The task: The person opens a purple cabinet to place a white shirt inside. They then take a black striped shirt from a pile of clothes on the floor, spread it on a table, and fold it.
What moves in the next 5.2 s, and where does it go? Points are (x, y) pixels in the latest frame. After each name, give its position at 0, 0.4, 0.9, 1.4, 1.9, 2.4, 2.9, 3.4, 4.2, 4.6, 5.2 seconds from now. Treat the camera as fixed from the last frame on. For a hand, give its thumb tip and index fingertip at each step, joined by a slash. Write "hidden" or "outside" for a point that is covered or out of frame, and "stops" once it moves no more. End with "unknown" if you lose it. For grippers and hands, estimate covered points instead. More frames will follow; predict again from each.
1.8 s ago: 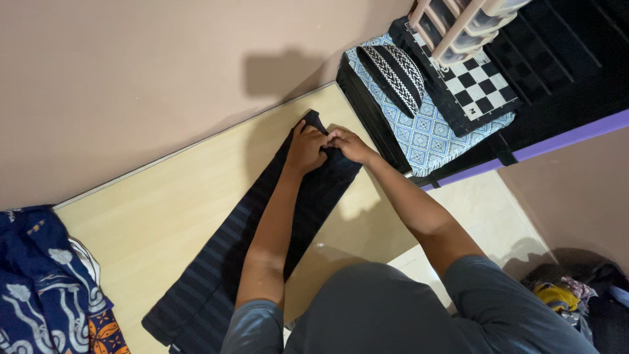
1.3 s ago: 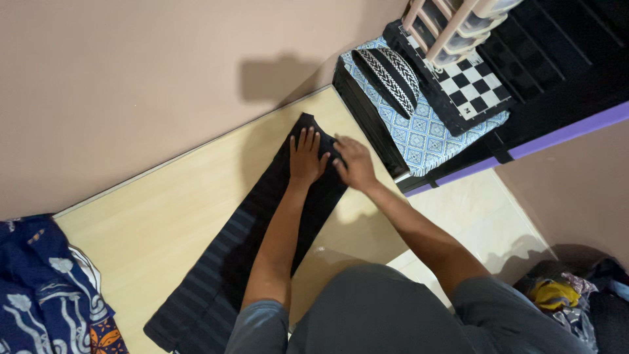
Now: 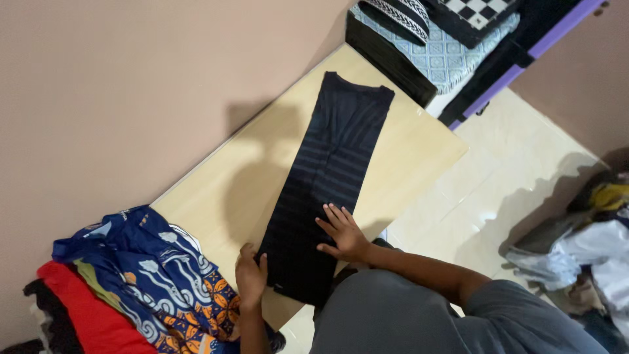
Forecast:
black striped shirt: (327, 182) (323, 194) (313, 203) (317, 221) (308, 231) (316, 208) (325, 176) (324, 181) (317, 185) (306, 204) (308, 214)
left hand: (263, 254)/(252, 244) (257, 274)/(247, 265) (267, 299)/(268, 290) (264, 330)/(272, 313) (258, 336)/(268, 325) (278, 239)/(273, 249) (288, 157)/(294, 168) (292, 163)/(295, 162) (276, 228)/(272, 234) (270, 253)/(262, 256) (306, 256)/(299, 237)
right hand: (319, 247)/(318, 218) (342, 251)/(354, 253) (323, 288)/(333, 278) (339, 320)/(338, 302) (341, 336)/(333, 321) (360, 253)/(356, 250) (362, 166)/(354, 168) (354, 175)/(352, 176) (351, 229)/(355, 231) (343, 249)/(349, 246) (307, 256)/(313, 235)

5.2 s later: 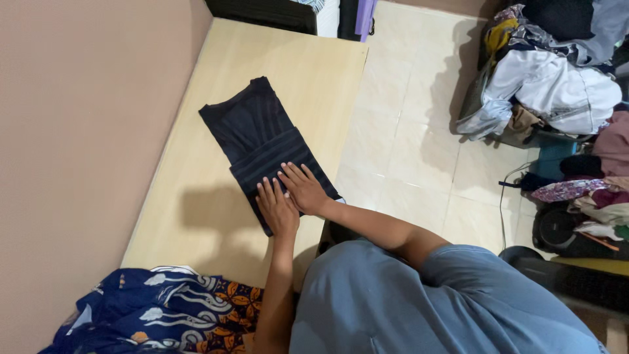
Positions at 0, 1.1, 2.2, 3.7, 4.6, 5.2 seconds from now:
black striped shirt: (267, 155) (257, 146) (256, 150) (261, 190) (263, 181) (258, 184)
left hand: (288, 192)/(272, 181) (266, 163)/(253, 149) (270, 205)/(249, 191) (219, 229)/(228, 221) (220, 175)/(213, 176) (244, 212)/(236, 215)
right hand: (288, 192)/(282, 171) (273, 162)/(273, 138) (291, 184)/(291, 161) (303, 169)/(313, 172) (277, 141)/(284, 139) (299, 178)/(301, 172)

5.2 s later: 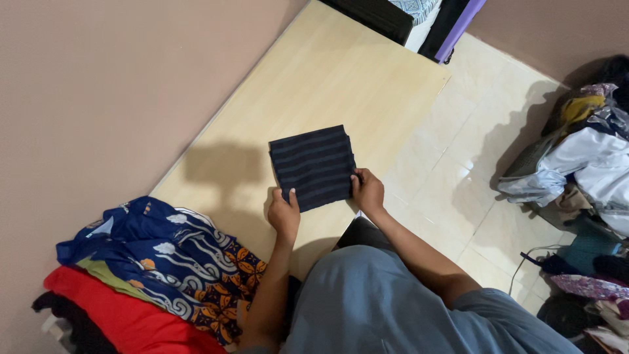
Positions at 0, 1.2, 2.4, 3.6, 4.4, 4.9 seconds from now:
black striped shirt: (313, 168) (321, 167) (324, 173) (322, 174) (359, 138) (384, 87)
left hand: (292, 190)/(283, 191) (316, 184)/(295, 167) (310, 153)/(286, 138) (298, 204)/(284, 199) (354, 169)/(341, 169) (384, 117)/(368, 120)
right hand: (354, 175)/(357, 171) (348, 184)/(352, 162) (329, 150)/(347, 124) (365, 194)/(373, 190) (411, 143)/(414, 138) (471, 166)/(468, 166)

